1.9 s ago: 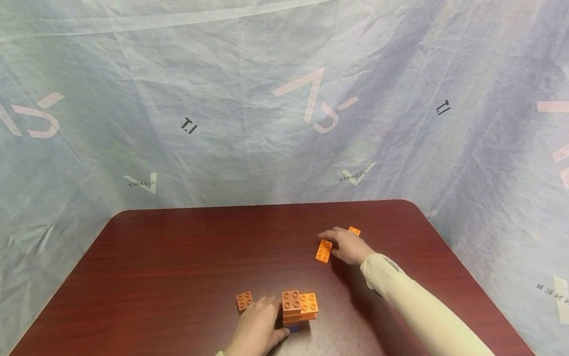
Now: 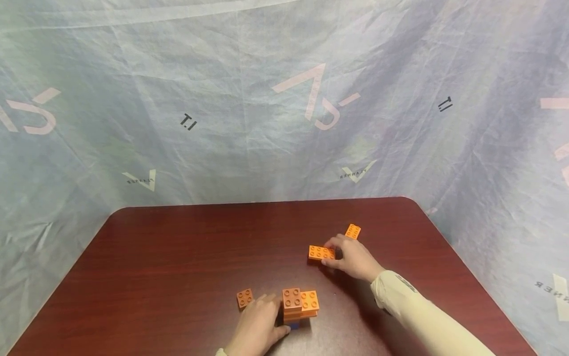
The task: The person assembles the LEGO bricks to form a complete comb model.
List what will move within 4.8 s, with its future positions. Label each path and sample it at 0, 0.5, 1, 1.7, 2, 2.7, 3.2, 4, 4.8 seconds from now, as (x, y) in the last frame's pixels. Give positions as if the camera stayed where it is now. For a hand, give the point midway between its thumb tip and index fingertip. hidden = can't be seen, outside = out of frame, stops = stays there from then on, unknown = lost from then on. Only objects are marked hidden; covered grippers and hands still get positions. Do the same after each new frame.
orange 2x4 LEGO plate: (322, 253) (316, 253) (307, 266) (301, 292) stops
left hand: (287, 319) (287, 318) (287, 319) (288, 321) (289, 321) (296, 295) (297, 299) (296, 300) (293, 319)
right hand: (324, 257) (317, 256) (308, 270) (302, 296) (302, 299) stops

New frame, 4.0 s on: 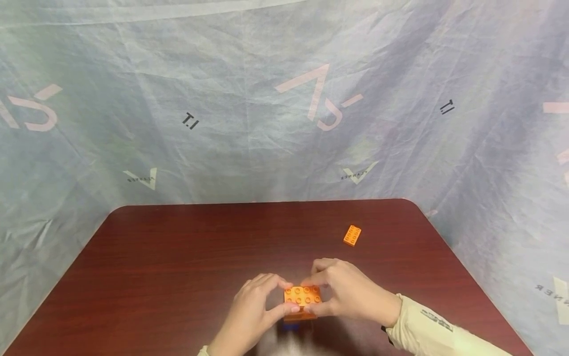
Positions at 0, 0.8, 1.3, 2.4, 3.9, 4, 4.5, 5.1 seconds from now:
brown 2x2 LEGO brick: (245, 298) (245, 298) (245, 298) (246, 299) (268, 279) (272, 279) (290, 288) (295, 291)
left hand: (298, 300) (293, 320) (290, 320) (247, 304) (271, 283) (275, 282) (293, 292) (297, 296)

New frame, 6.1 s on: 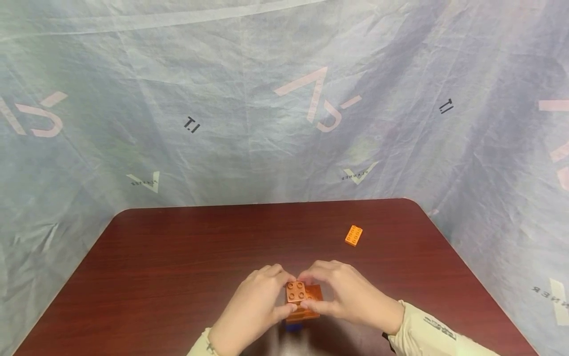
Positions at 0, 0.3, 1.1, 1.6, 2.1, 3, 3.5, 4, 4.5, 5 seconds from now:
orange 2x4 LEGO plate: (354, 235) (354, 235) (354, 235) (354, 235) (354, 235) (354, 235) (355, 235) (354, 235) (353, 237) (337, 236)
left hand: (297, 298) (295, 300) (296, 302) (298, 305) (295, 320) stops
right hand: (299, 295) (297, 297) (298, 299) (300, 299) (300, 298) (353, 245) (357, 245) (353, 243) (356, 248) (346, 242)

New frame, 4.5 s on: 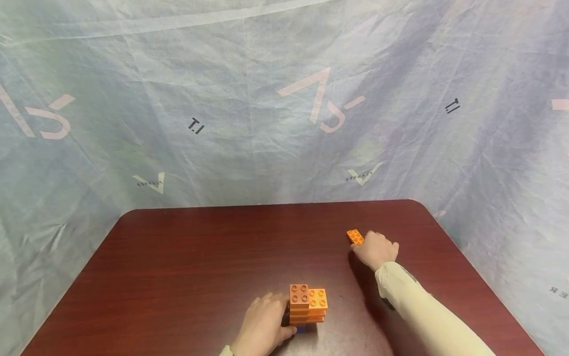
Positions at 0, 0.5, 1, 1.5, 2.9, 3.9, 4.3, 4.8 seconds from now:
orange 2x4 LEGO plate: (357, 238) (340, 236) (314, 276) (305, 287) (308, 289) stops
left hand: (295, 319) (295, 318) (296, 317) (295, 319) (303, 290) (301, 297) (304, 294) (302, 301)
right hand: (360, 249) (350, 243) (326, 279) (317, 289) (318, 296) (304, 295) stops

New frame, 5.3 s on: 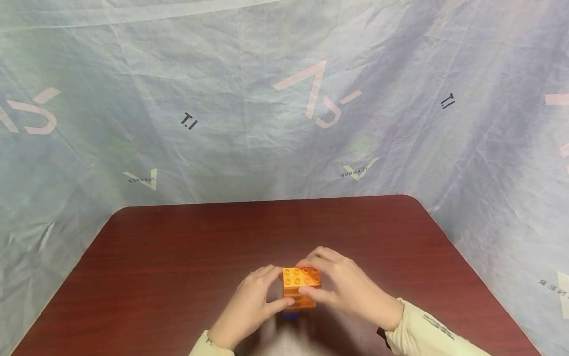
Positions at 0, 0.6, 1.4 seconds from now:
orange 2x4 LEGO plate: (301, 277) (295, 254) (294, 254)
orange and brown LEGO comb stack with blue base: (298, 302) (292, 279) (292, 279)
left hand: (294, 289) (285, 265) (286, 266)
right hand: (298, 279) (293, 257) (292, 257)

